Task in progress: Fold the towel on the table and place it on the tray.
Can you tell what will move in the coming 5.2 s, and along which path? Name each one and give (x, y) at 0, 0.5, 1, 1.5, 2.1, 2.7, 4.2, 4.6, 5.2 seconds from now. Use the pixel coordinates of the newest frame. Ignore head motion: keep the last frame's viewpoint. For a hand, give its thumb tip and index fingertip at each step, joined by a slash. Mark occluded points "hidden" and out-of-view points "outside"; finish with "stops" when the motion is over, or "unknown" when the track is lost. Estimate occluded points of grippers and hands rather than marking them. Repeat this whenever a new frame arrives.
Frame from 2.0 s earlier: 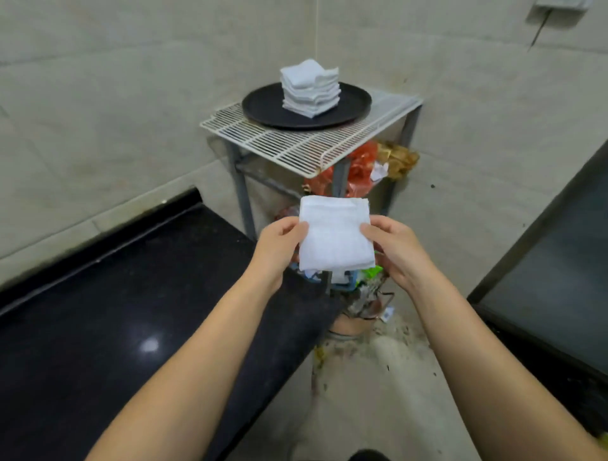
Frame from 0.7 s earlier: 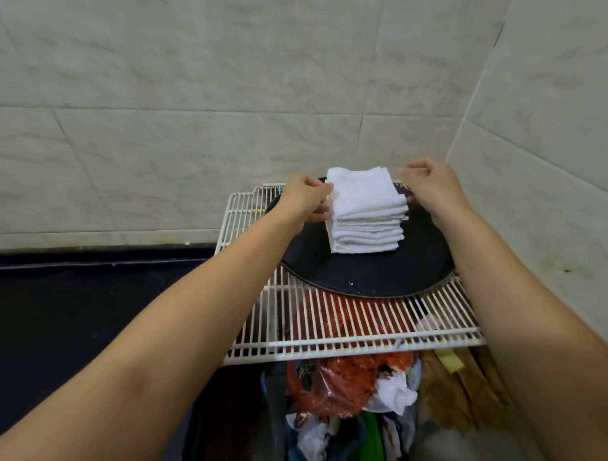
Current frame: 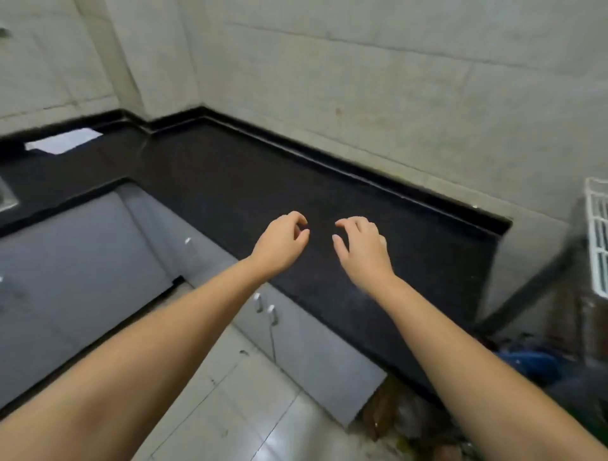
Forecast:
white towel: (65, 142) (65, 142) (65, 142) (65, 142) (65, 142) (65, 140) (72, 170) (79, 177) (74, 174)
left hand: (307, 229)/(306, 224) (155, 293)/(152, 286) (94, 228)/(92, 227) (51, 171)/(52, 170) (65, 152)/(63, 149) (65, 151)/(66, 151) (38, 171)/(41, 169) (37, 174)/(41, 176) (102, 165)/(106, 166)
right hand: (335, 234)/(338, 221) (175, 289)/(176, 274) (127, 225)/(126, 219) (85, 166)/(90, 163) (78, 147)/(75, 145) (79, 151)/(75, 145) (100, 159)/(101, 162) (104, 158)/(108, 160) (104, 159)/(104, 158)

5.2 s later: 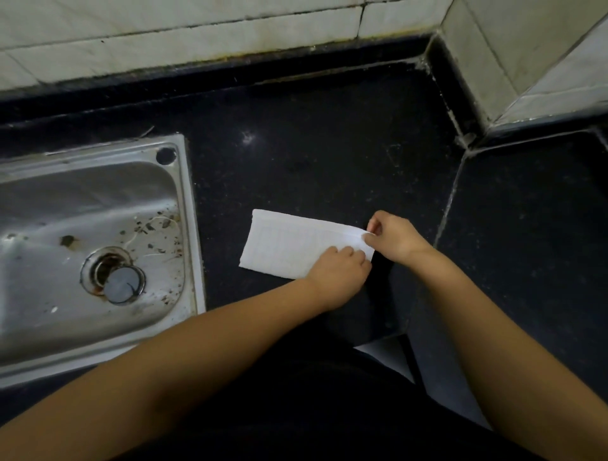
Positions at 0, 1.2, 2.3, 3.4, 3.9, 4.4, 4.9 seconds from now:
white towel: (302, 244) (286, 241) (277, 259) (358, 340) outside hidden hidden
left hand: (362, 269)/(363, 256) (269, 234)/(251, 222) (253, 252)/(233, 244) (330, 324)/(331, 323) outside unknown
right hand: (366, 234)/(368, 232) (304, 241)/(312, 250) (295, 244)/(312, 239) (390, 358)/(389, 357) outside unknown

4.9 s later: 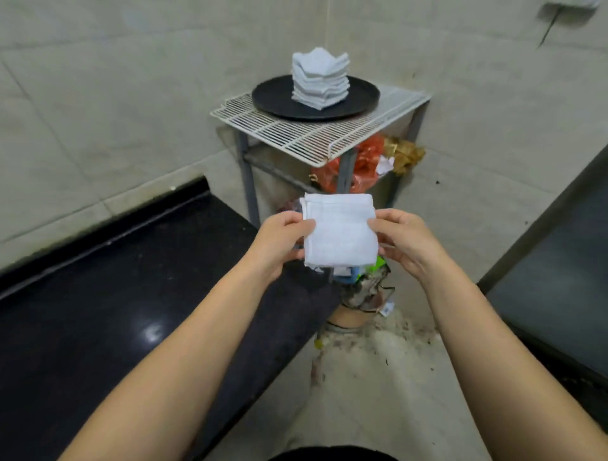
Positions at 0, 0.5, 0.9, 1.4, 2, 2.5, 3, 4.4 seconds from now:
white towel: (340, 230) (336, 67) (321, 52) (318, 65) hidden hidden hidden hidden
left hand: (313, 222)/(312, 227) (318, 64)/(317, 63) (310, 55)/(309, 51) (307, 59)/(306, 61) (114, 273)/(101, 276) outside unknown
right hand: (369, 222)/(367, 219) (353, 56)/(352, 54) (330, 45)/(326, 44) (333, 48)/(328, 47) (145, 215)/(127, 205) outside unknown

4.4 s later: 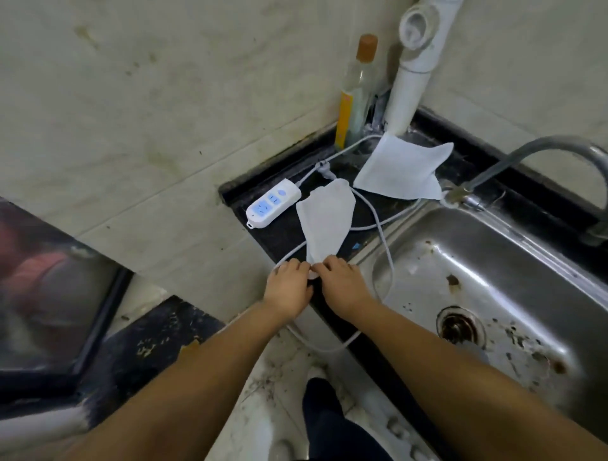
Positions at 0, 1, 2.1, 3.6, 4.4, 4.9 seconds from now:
white towel: (326, 219) (381, 407) hidden outside outside outside
left hand: (311, 279)/(308, 266) (371, 301)/(381, 313) outside outside outside outside
right hand: (323, 284)/(315, 264) (417, 371)/(423, 367) outside outside outside outside

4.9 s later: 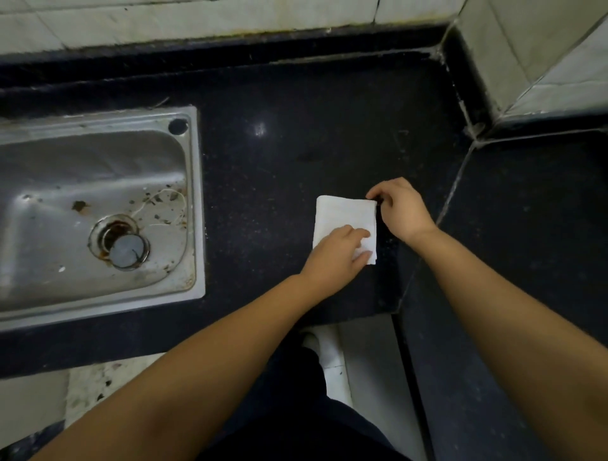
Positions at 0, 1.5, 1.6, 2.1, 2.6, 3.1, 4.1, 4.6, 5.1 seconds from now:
white towel: (344, 224) (411, 367) (429, 449) outside hidden hidden hidden hidden hidden
left hand: (367, 248)/(367, 231) (386, 374)/(397, 369) outside outside unknown
right hand: (388, 199)/(371, 197) (430, 448)/(433, 431) outside unknown

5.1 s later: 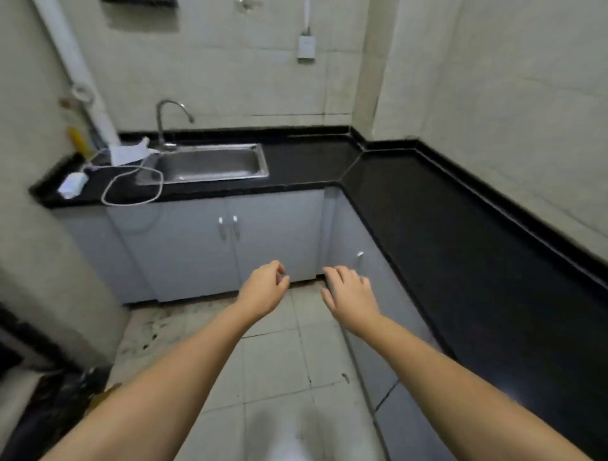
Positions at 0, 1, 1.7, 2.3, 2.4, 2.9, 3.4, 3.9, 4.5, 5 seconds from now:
white towel: (130, 153) (130, 153) (128, 142) (130, 145) (129, 140) (171, 143) (273, 139) (321, 154) (322, 165) (325, 167)
left hand: (286, 275)/(283, 275) (125, 188)/(124, 190) (126, 150)/(128, 153) (123, 156)/(122, 156) (118, 147)/(115, 146) (148, 128)/(150, 130) (255, 135)/(255, 136) (301, 135)/(302, 137) (300, 165)/(303, 165) (321, 157)/(325, 159)
right hand: (323, 286)/(325, 266) (156, 185)/(156, 180) (146, 150)/(144, 151) (148, 144)/(150, 145) (147, 138)/(149, 140) (193, 128)/(193, 130) (295, 127)/(295, 131) (339, 133)/(338, 136) (342, 166)/(340, 167) (345, 164)/(349, 170)

